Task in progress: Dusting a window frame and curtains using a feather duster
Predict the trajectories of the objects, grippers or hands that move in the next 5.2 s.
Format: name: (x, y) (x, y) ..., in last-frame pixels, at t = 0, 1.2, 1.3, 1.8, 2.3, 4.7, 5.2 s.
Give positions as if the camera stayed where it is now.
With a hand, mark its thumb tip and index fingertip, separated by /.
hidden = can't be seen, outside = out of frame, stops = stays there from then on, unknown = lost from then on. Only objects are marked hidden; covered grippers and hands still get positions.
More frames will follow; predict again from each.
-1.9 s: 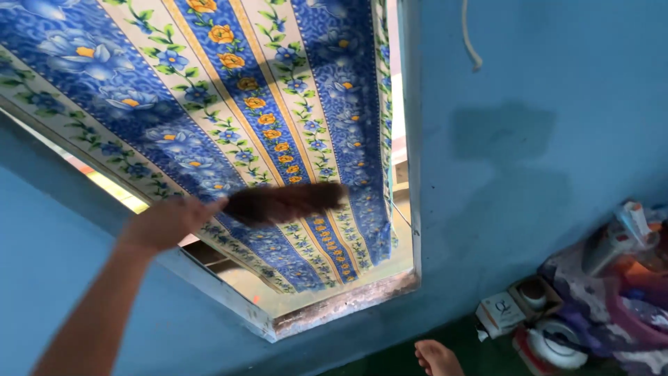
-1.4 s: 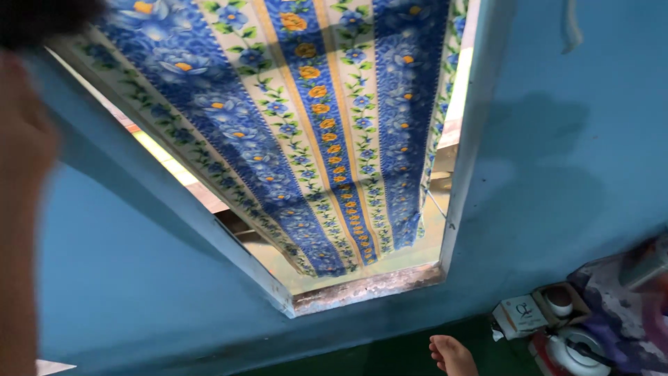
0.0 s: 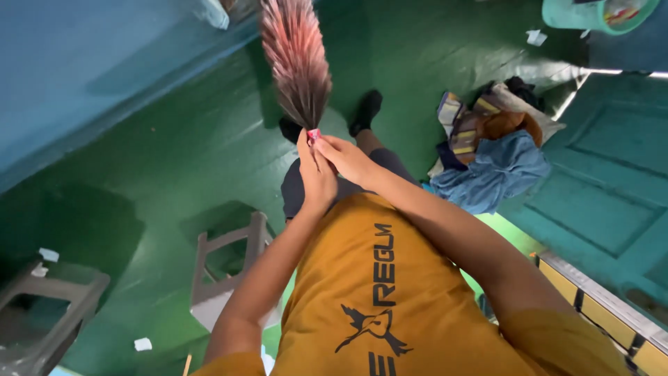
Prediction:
brown and pink feather duster: (299, 71) outside outside outside (268, 39) hidden (240, 59)
left hand: (313, 147)/(301, 128) (352, 140)/(345, 126) (371, 139)/(363, 124) (375, 159)/(359, 137) (317, 159)/(278, 131) unknown
right hand: (311, 143)/(308, 141) outside outside/(510, 3) (398, 59)/(399, 68) (313, 95)/(317, 95) (410, 234)/(350, 159) outside

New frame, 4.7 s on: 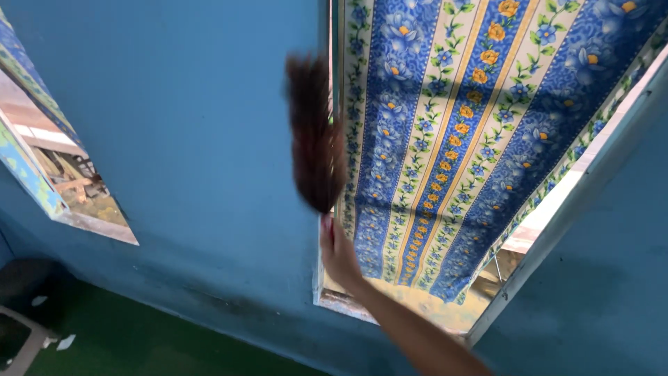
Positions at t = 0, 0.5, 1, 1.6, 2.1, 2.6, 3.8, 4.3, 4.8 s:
brown and pink feather duster: (316, 146) (316, 252) (376, 25) (255, 247) (238, 265) (222, 283) (357, 157) (419, 135) (515, 175)
right hand: (318, 228)/(320, 232) (371, 250)/(367, 246) (393, 42)/(403, 17) (291, 244)/(283, 235) (189, 97)/(181, 88) (246, 284)/(243, 282) (443, 185)/(435, 177) (470, 200)/(470, 180) (501, 244)/(508, 234)

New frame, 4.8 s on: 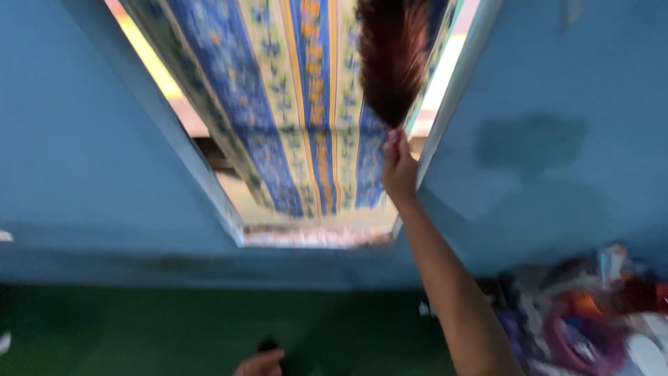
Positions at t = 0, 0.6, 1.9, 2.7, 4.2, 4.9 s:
brown and pink feather duster: (394, 61) (341, 197) (401, 235) (384, 220) (286, 240) (285, 252)
right hand: (388, 148)/(396, 134) (331, 207)/(330, 204) (389, 303)/(391, 310) (393, 292)/(392, 291) (313, 267)/(321, 276) (320, 278)/(326, 286)

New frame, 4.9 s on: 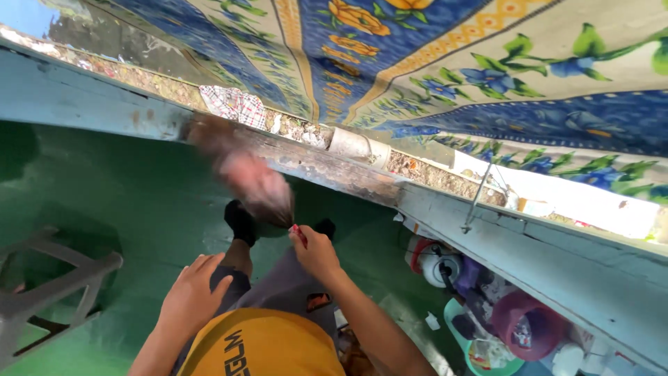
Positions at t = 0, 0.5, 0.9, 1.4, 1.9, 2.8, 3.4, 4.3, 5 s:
brown and pink feather duster: (250, 180) (292, 168) (353, 197) (333, 215) (267, 183) (108, 162) hidden hidden (225, 44)
left hand: (229, 280)/(222, 257) (253, 299)/(246, 275) (271, 301)/(268, 274) (260, 300)/(262, 275) (205, 295)/(203, 274) unknown
right hand: (291, 235)/(297, 241) (323, 225)/(328, 236) (373, 258)/(371, 270) (359, 277)/(362, 275) (296, 237)/(304, 245) (173, 275)/(171, 279) unknown

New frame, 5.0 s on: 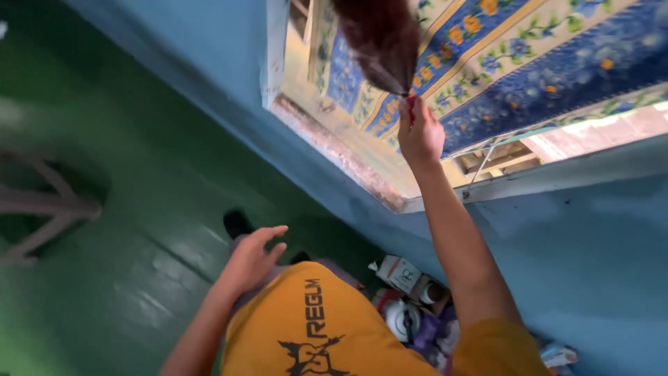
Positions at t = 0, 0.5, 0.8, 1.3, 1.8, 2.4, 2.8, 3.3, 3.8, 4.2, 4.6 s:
brown and pink feather duster: (380, 37) (323, 148) (316, 143) (320, 134) (349, 172) (388, 213) (347, 189) (340, 182) (371, 194) (379, 209) (366, 198)
left hand: (284, 249)/(288, 231) (287, 244)/(290, 228) (286, 226)/(290, 212) (272, 200)/(276, 187) (295, 224)/(301, 213) (319, 248)/(327, 237) (314, 246)/(320, 233) (302, 224)/(309, 213) (305, 228)/(313, 217) (323, 246)/(331, 236) (312, 250)/(320, 237)
right hand: (400, 108)/(410, 107) (349, 186)/(355, 191) (340, 193)/(346, 196) (333, 182)/(340, 188) (352, 223)/(357, 230) (376, 261)/(377, 270) (357, 243)/(360, 247) (345, 235)/(348, 239) (358, 241)/(359, 251) (365, 258)/(362, 264) (364, 251)/(361, 263)

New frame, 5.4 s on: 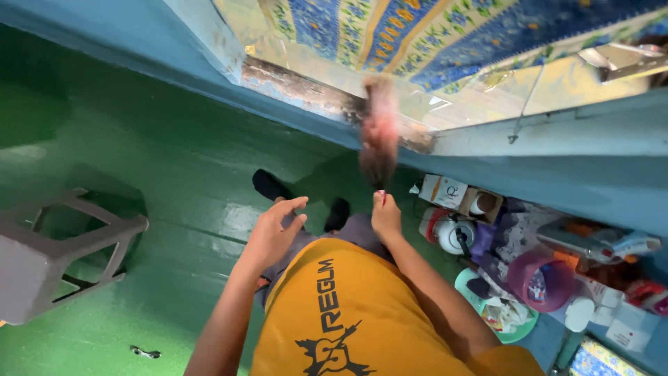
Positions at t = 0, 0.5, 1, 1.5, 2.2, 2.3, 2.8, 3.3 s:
brown and pink feather duster: (379, 134) (292, 113) (310, 116) (403, 143) (429, 125) (421, 133) (373, 96) (317, 64)
left hand: (304, 220)/(309, 202) (266, 210)/(268, 192) (265, 209)/(267, 192) (308, 218)/(313, 199) (343, 232)/(347, 211) (340, 234)/(344, 214) (326, 228)/(331, 209) (298, 211)/(300, 193)
right hand: (378, 193)/(378, 203) (332, 164)/(341, 170) (346, 166)/(353, 176) (400, 199)/(395, 213) (419, 190)/(411, 203) (414, 187)/(406, 200) (383, 159)/(387, 172) (348, 122)/(359, 135)

